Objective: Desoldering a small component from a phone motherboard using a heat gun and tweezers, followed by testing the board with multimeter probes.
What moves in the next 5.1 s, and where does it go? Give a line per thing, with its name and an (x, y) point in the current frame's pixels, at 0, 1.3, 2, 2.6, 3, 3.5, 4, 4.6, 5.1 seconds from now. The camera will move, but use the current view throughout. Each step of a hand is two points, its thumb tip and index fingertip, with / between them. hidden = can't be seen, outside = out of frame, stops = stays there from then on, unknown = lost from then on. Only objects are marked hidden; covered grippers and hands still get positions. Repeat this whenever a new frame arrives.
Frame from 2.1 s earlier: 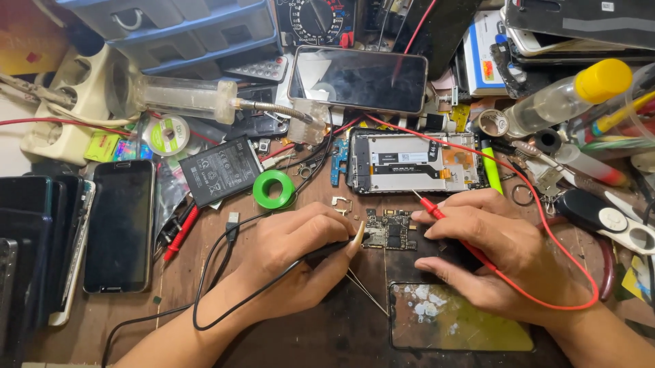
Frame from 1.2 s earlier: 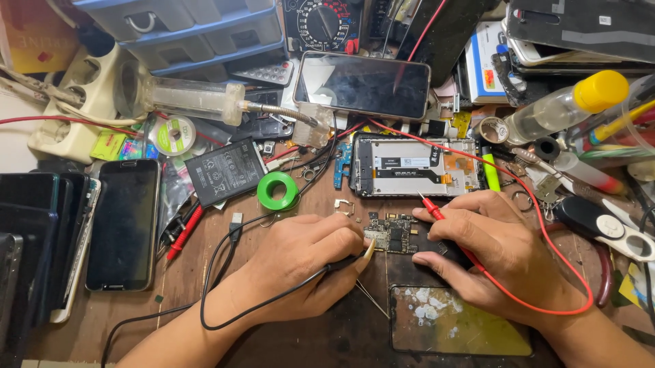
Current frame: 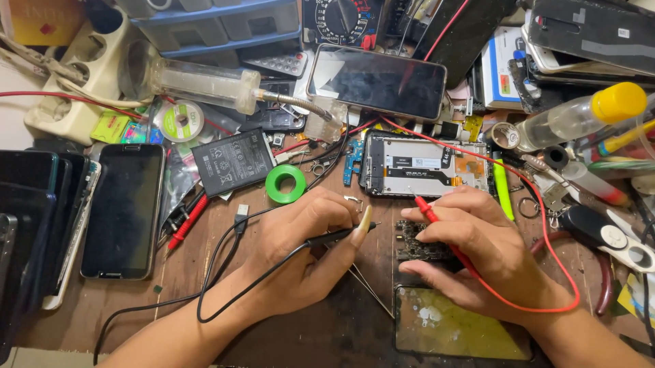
small phone motherboard: (418, 241) (424, 223) (427, 218) stops
red multimeter probe: (444, 233) (484, 227) stops
black multimeter probe: (340, 234) (354, 240) (355, 235) (349, 230) (348, 230) (348, 230) stops
left hand: (358, 229)/(346, 231) (372, 239)/(365, 231) (369, 233)/(357, 235) (364, 228)/(360, 228) (365, 229)/(361, 229) (366, 226)/(362, 226) (367, 225)/(369, 220) (366, 225)/(366, 219) (363, 224)/(362, 220)
right hand: (402, 266)/(425, 236) (432, 251)/(463, 232) (434, 244)/(464, 228) (432, 241)/(463, 227) (433, 244)/(462, 228) (437, 245)/(465, 225) stops

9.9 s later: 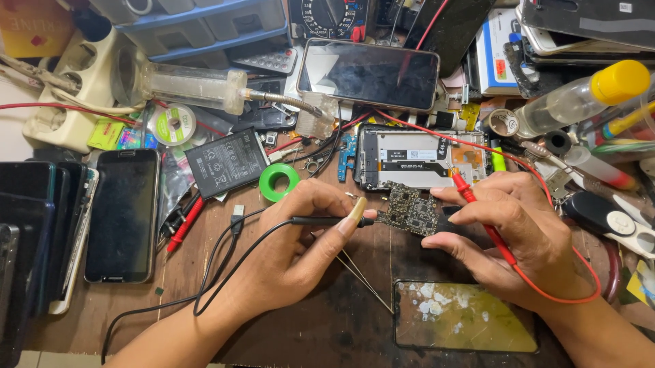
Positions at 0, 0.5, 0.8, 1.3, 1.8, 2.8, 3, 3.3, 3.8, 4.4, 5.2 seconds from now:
right hand: (426, 246)/(459, 218) (426, 242)/(457, 216) (427, 238)/(458, 216) (428, 237)/(457, 217) (433, 236)/(458, 216) (430, 237)/(457, 219) (430, 238)/(457, 218) (428, 239)/(456, 219) (428, 238)/(456, 220) (429, 235)/(453, 216) (428, 233)/(452, 215)

